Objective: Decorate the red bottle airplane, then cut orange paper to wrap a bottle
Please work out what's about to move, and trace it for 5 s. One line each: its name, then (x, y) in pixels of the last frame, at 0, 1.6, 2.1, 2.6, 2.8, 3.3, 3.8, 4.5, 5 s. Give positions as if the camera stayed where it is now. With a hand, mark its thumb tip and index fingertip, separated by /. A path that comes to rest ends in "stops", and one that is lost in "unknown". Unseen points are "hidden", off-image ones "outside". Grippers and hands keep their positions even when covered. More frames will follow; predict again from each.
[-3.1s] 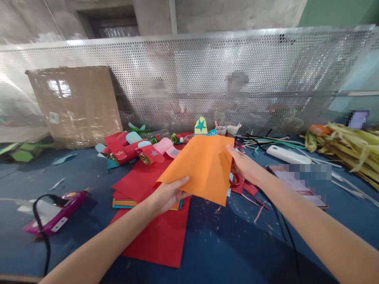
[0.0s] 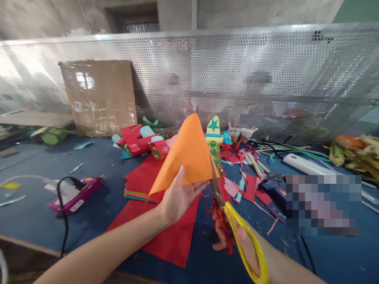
orange paper sheet: (188, 155) (188, 154) (188, 155) (188, 154) (187, 154) (187, 153) (184, 153) (187, 160) (201, 163)
scissors with yellow and red handles: (225, 210) hidden (226, 210) (226, 211) (226, 211) (226, 212) (226, 212) (229, 207) (236, 203)
left hand: (188, 166)/(199, 159) (186, 164)/(199, 157) (185, 165)/(198, 157) (184, 165)/(200, 157) (184, 165)/(201, 157) (184, 165)/(199, 157) (184, 165)/(199, 157) (194, 170)/(210, 167) (203, 178)/(200, 164)

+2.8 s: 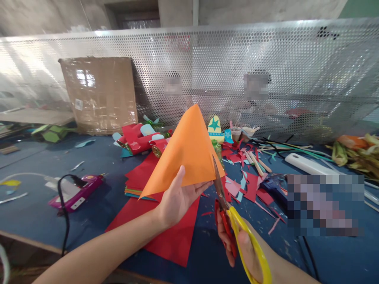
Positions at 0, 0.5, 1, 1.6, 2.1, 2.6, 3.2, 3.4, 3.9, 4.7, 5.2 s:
orange paper sheet: (188, 152) (188, 152) (185, 152) (188, 158) (202, 161) (206, 164) (203, 163) (203, 163) (205, 165) stops
scissors with yellow and red handles: (227, 211) (227, 211) (227, 211) (230, 206) (237, 202) (236, 205) stops
left hand: (185, 164)/(202, 155) (185, 164)/(200, 156) (184, 164)/(200, 155) (195, 169)/(211, 165) (204, 177)/(201, 162) (207, 183)/(210, 208) (206, 181)/(205, 209) (206, 181)/(205, 209) (206, 183)/(205, 211) (207, 184)/(203, 210) (206, 186)/(204, 212)
right hand: (246, 234)/(214, 223) (240, 232)/(214, 219) (231, 225)/(214, 225) (236, 218)/(216, 214) (247, 210)/(222, 212) (223, 215)/(215, 203) (250, 217)/(224, 221) (250, 217)/(225, 221) (250, 217)/(225, 221) (247, 223)/(222, 217) unknown

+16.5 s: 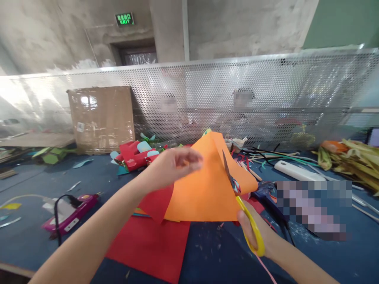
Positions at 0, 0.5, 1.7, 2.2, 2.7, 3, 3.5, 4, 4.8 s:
orange paper sheet: hidden (198, 189) (193, 202) (191, 205) (190, 206) (190, 206) (190, 206) (189, 209) (189, 215)
scissors with yellow and red handles: hidden (232, 198) (231, 202) (232, 203) (231, 203) (231, 202) (230, 202) (228, 204) (230, 205)
left hand: (203, 169)/(202, 167) (201, 155)/(204, 153) (201, 158)/(206, 157) (201, 158)/(206, 157) (200, 158)/(206, 157) (200, 157)/(205, 157) (199, 158)/(205, 156) (201, 161)/(205, 160) (208, 167)/(216, 165)

